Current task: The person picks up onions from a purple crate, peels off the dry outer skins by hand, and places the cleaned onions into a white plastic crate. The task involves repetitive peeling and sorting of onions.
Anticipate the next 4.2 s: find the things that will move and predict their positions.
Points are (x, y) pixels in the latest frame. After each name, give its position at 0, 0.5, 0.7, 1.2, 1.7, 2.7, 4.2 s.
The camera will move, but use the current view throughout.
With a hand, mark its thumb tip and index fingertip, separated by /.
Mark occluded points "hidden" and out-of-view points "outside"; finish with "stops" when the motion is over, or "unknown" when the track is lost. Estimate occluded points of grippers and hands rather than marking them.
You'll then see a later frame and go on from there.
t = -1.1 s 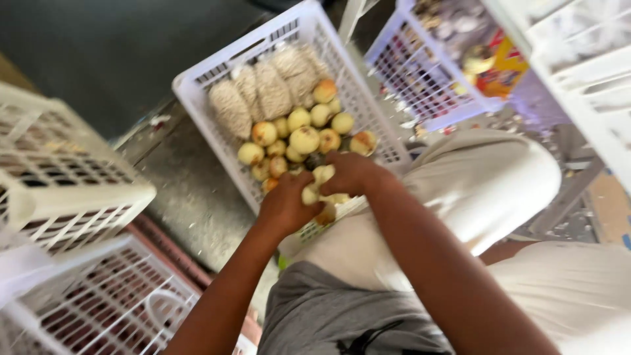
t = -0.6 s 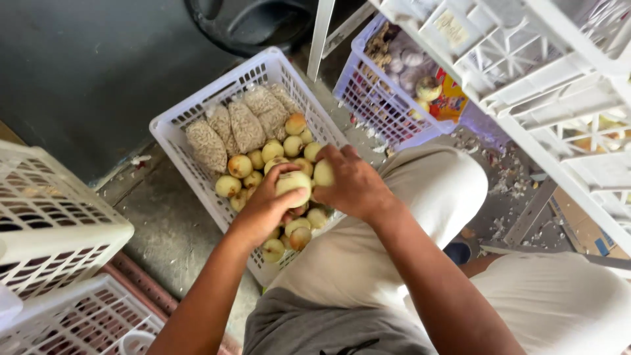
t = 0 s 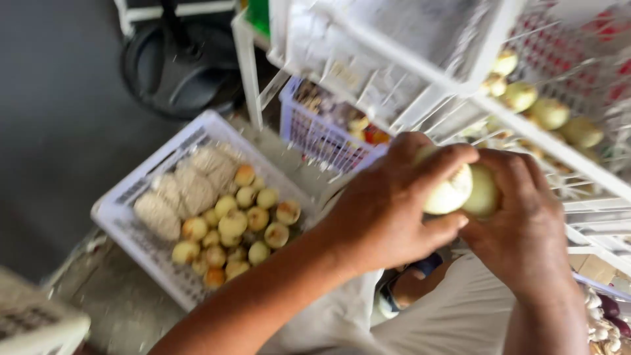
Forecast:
pale peeled onion: (445, 184) outside (619, 85) (598, 61) (585, 89) (568, 97) (575, 98)
pale peeled onion: (479, 190) outside outside outside (603, 95) hidden hidden
left hand: (460, 221)/(473, 153) (599, 120)/outside (588, 105)/outside (578, 82)/(615, 34) (571, 91)/(596, 64) (556, 101)/(563, 81) (572, 97)/(582, 68)
right hand: (459, 209)/(479, 154) (612, 138)/outside (623, 114)/outside (615, 95)/outside (593, 110)/(617, 77) (580, 107)/(593, 97) (602, 106)/(614, 88)

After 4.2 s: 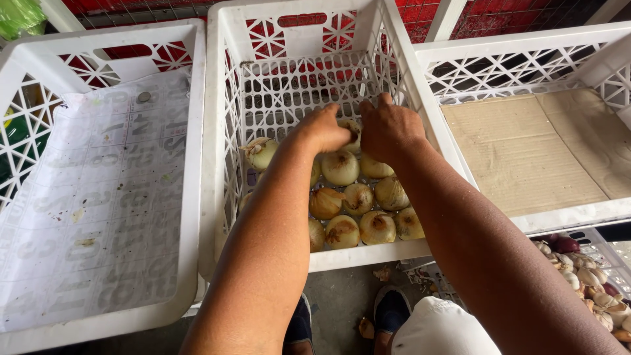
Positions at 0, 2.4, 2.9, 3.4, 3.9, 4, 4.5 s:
left hand: (344, 141)/(332, 103) outside outside outside outside outside outside
right hand: (373, 134)/(368, 108) outside outside outside outside outside outside

